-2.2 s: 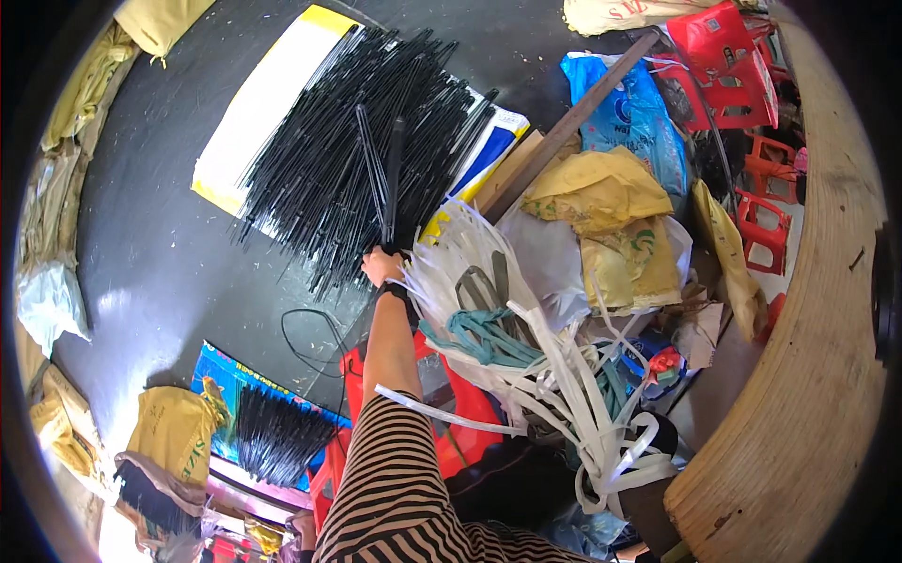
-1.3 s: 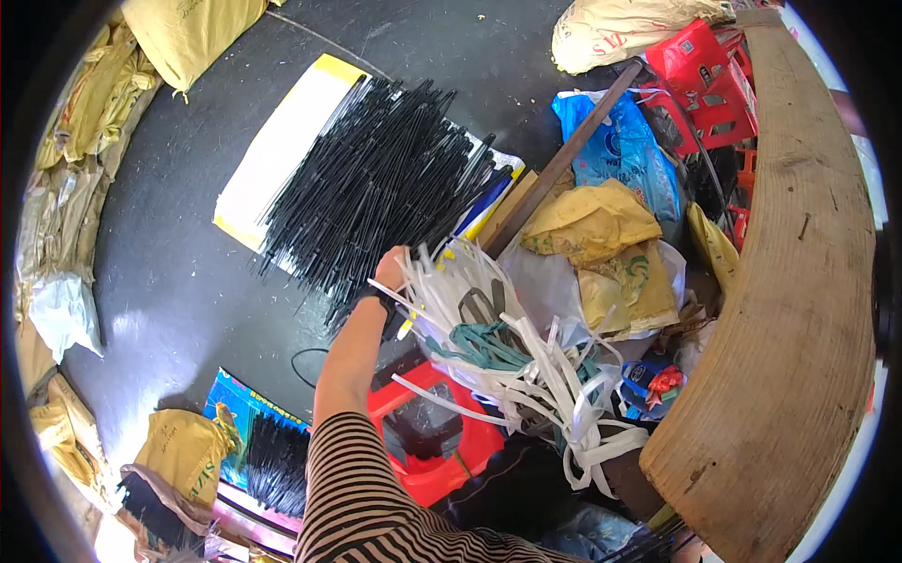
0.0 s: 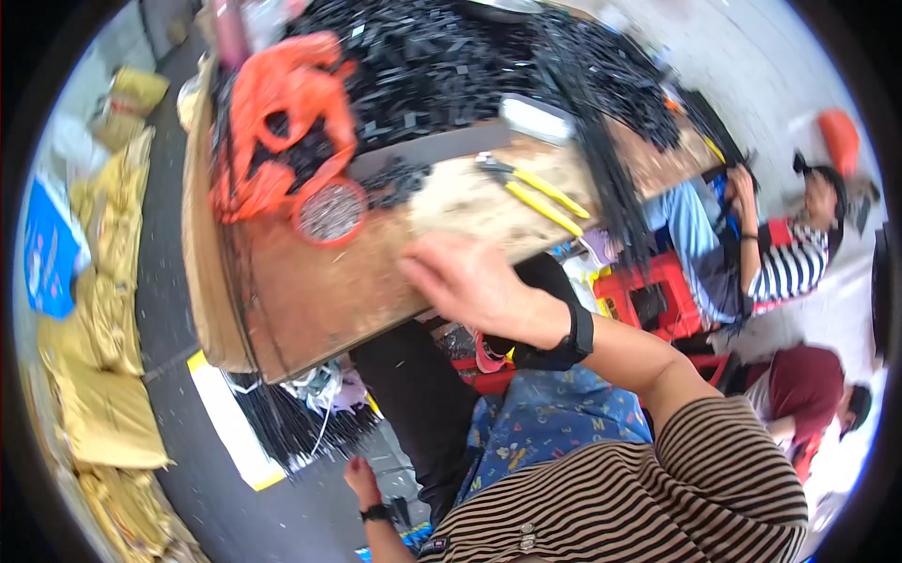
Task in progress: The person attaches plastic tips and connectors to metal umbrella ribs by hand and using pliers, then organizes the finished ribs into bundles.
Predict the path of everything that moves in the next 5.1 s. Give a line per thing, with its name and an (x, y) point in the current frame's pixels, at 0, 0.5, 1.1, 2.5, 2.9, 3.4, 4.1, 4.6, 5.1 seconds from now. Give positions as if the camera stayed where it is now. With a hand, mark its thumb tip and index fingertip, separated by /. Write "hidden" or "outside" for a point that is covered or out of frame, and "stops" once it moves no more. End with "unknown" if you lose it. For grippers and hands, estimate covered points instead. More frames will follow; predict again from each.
large bundle of black umbrella ribs: (595, 148) (595, 148) (595, 148) (595, 148) (595, 148) (595, 148) (624, 204) (632, 209) (659, 201)
left hand: (359, 456)/(361, 457) (383, 421)/(380, 415) (444, 284)/(447, 287) (379, 241)/(362, 237) (410, 252)/(402, 251) (629, 239)/(603, 249) (645, 213)/(647, 222) (633, 206)/(634, 227) (435, 230)/(430, 260)
right hand: (413, 270)/(418, 260) (812, 473)/(831, 387) (796, 367)/(790, 338) (579, 421)/(572, 429) (577, 408)/(569, 418) (591, 387)/(584, 391) (585, 397)/(579, 402) (581, 405)/(577, 412) (564, 409)/(558, 416)

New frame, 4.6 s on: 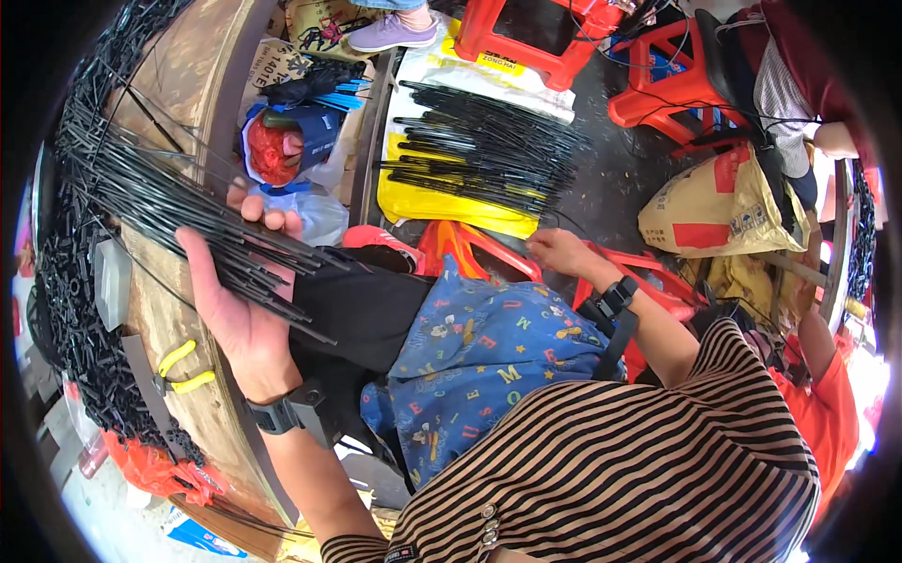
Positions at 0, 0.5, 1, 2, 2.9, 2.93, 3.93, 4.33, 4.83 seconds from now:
black plastic tube connector: hidden hidden hidden hidden hidden hidden (201, 388) (185, 301) (178, 255)
large bundle of black umbrella ribs: (190, 222) (156, 209) stops
left hand: (181, 232)/(239, 183) (219, 456)/(247, 404) (244, 482)/(233, 482) (243, 464)/(233, 470) (255, 471)/(259, 436) (261, 476)/(269, 439) (344, 437)/(345, 426) (320, 450)/(322, 434) (315, 430)/(319, 420)
right hand: (529, 244)/(535, 250) (529, 235)/(531, 245) (503, 209)/(504, 214) (481, 203)/(478, 212) (575, 73)/(563, 56) (556, 44)/(540, 18) (168, 361)/(189, 290) (183, 277)/(180, 239) (168, 240)/(172, 212)

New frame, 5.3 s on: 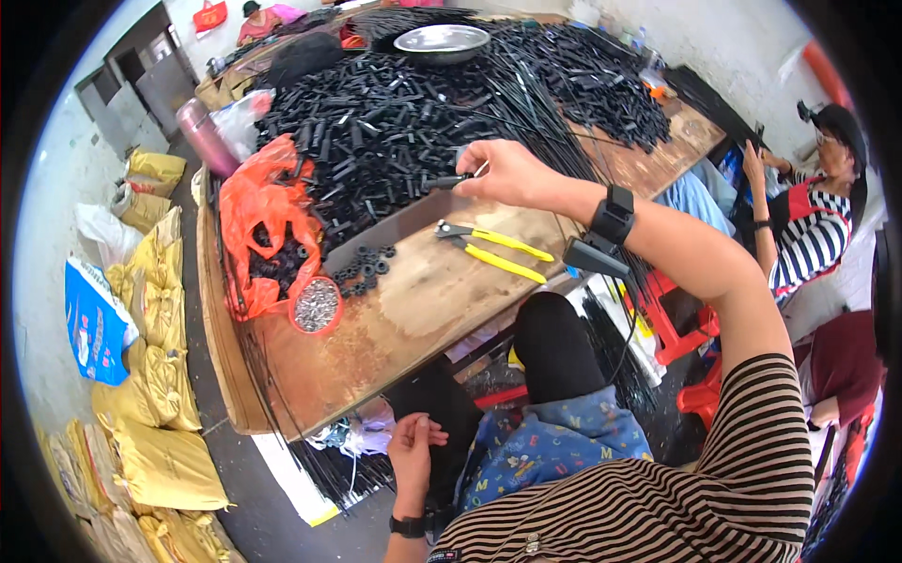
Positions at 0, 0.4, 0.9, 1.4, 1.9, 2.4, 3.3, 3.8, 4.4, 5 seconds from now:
black plastic tube connector: (445, 182) (426, 183) hidden hidden hidden hidden hidden hidden hidden hidden
handful of black umbrella ribs: hidden hidden hidden hidden hidden (608, 167) (609, 163) (605, 148) (609, 137) (637, 87)
left hand: (423, 420)/(428, 415) (427, 438)/(431, 433) (420, 486)/(422, 474) (537, 424)/(535, 407) (547, 400)/(543, 384) (598, 358)/(596, 340) (598, 195)/(587, 165) (603, 207)/(596, 179) (601, 207)/(593, 174) (600, 221)/(586, 185)
right hand: (461, 196)/(466, 176) (437, 196)/(439, 175) (546, 180)/(571, 167) (580, 175)/(601, 171) (574, 175)/(583, 174) (591, 160)/(595, 168) (589, 157)/(598, 169) (588, 141)/(595, 157) (592, 119)/(599, 139) (610, 55)/(617, 73)

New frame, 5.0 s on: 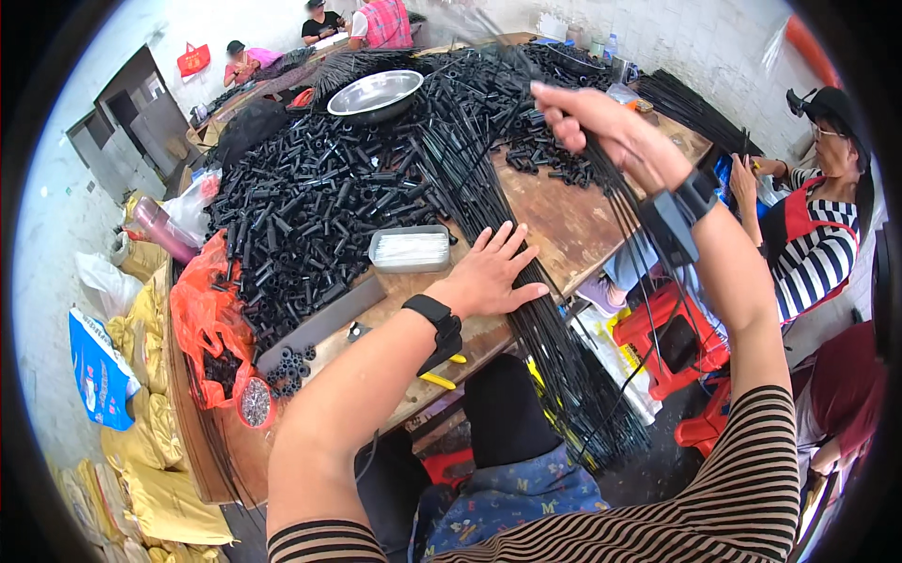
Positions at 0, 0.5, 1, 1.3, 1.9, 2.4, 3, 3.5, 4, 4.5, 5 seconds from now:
yellow-handled pliers: (430, 370) (430, 370) (383, 400) (366, 479) stops
handful of black umbrella ribs: (571, 124) (517, 90) (357, 205) (292, 242) (250, 245) (254, 254) (217, 315) (225, 315) (237, 327) (241, 325) (241, 310)
few thin black umbrella ribs: hidden hidden hidden hidden hidden hidden (421, 114) (344, 199) (352, 233) (334, 253) (323, 324)
left hand: (541, 293)/(530, 247) (525, 293)/(510, 238) (445, 384)/(414, 343) (500, 420)/(487, 370) (279, 320)/(280, 306) (258, 252)/(276, 264) (212, 287)/(225, 273) (208, 299)/(228, 295) (209, 310)/(225, 299) (221, 303)/(234, 298) (267, 271)/(245, 276)
right hand: (531, 89)/(544, 111) outside outside/(259, 43) (182, 104)/(209, 139) (286, 235)/(296, 278) (297, 283)/(298, 305) (411, 119)/(405, 136) (338, 213)/(326, 224) (354, 263)/(354, 276) (341, 273)/(331, 282) (324, 326)/(318, 342)

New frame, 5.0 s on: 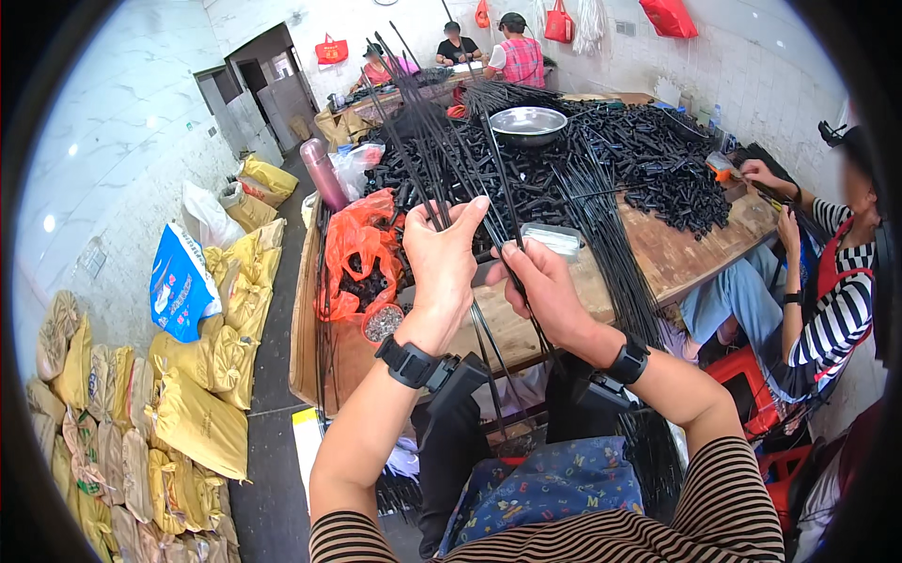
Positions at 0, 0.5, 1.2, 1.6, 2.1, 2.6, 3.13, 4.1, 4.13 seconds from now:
handful of black umbrella ribs: (443, 222) (438, 226) (443, 227) (434, 237) (425, 260) (472, 280) (462, 276) (427, 250) (427, 252)
few thin black umbrella ribs: (507, 246) (505, 254) (512, 226) (607, 99) (533, 192) hidden hidden hidden hidden
left hand: (481, 199)/(450, 203) (470, 206)/(448, 208) (474, 212)/(454, 208) (459, 223)/(444, 218) (438, 233)/(440, 224) (487, 271)/(492, 263) (481, 266)/(490, 250) (440, 243)/(458, 229) (441, 249)/(459, 234)
right hand: (509, 246)/(497, 260) (505, 250)/(493, 266) (512, 238)/(499, 247) (599, 113)/(590, 107) (536, 209)/(542, 198) (502, 254)/(459, 205) (485, 264)/(449, 237) (456, 261)/(454, 252) (454, 260)/(451, 251)

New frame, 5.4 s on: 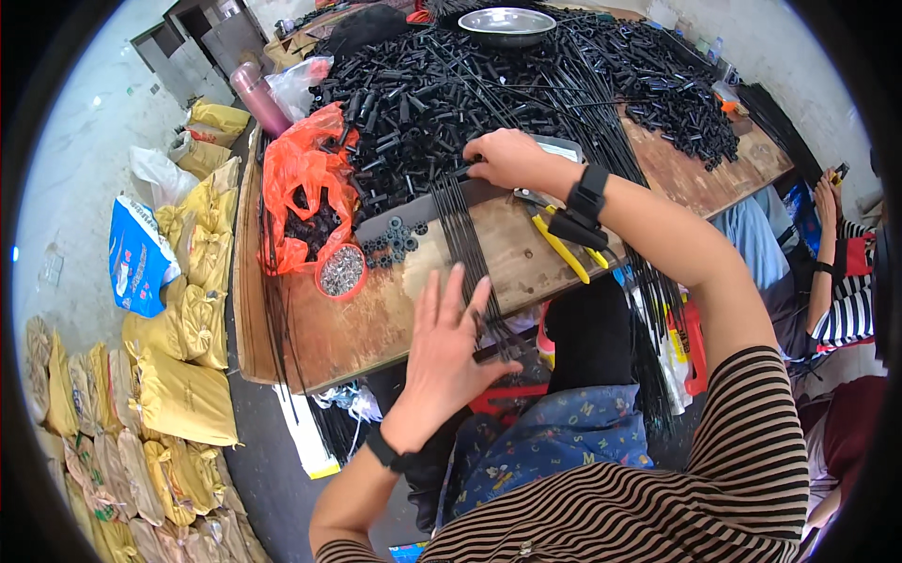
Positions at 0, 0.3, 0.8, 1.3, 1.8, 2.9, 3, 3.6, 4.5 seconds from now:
left hand: (501, 354)/(474, 296) (513, 346)/(494, 269) (513, 341)/(488, 267) (511, 337)/(488, 267) (510, 342)/(486, 267) (513, 340)/(476, 264) stops
right hand: (472, 170)/(471, 160) (480, 152)/(481, 142) (564, 159)/(559, 158) (566, 145)/(563, 143) (490, 169)/(483, 169) (485, 172)/(479, 173) (485, 172)/(479, 173) (479, 170)/(471, 171) (483, 174)/(468, 168)

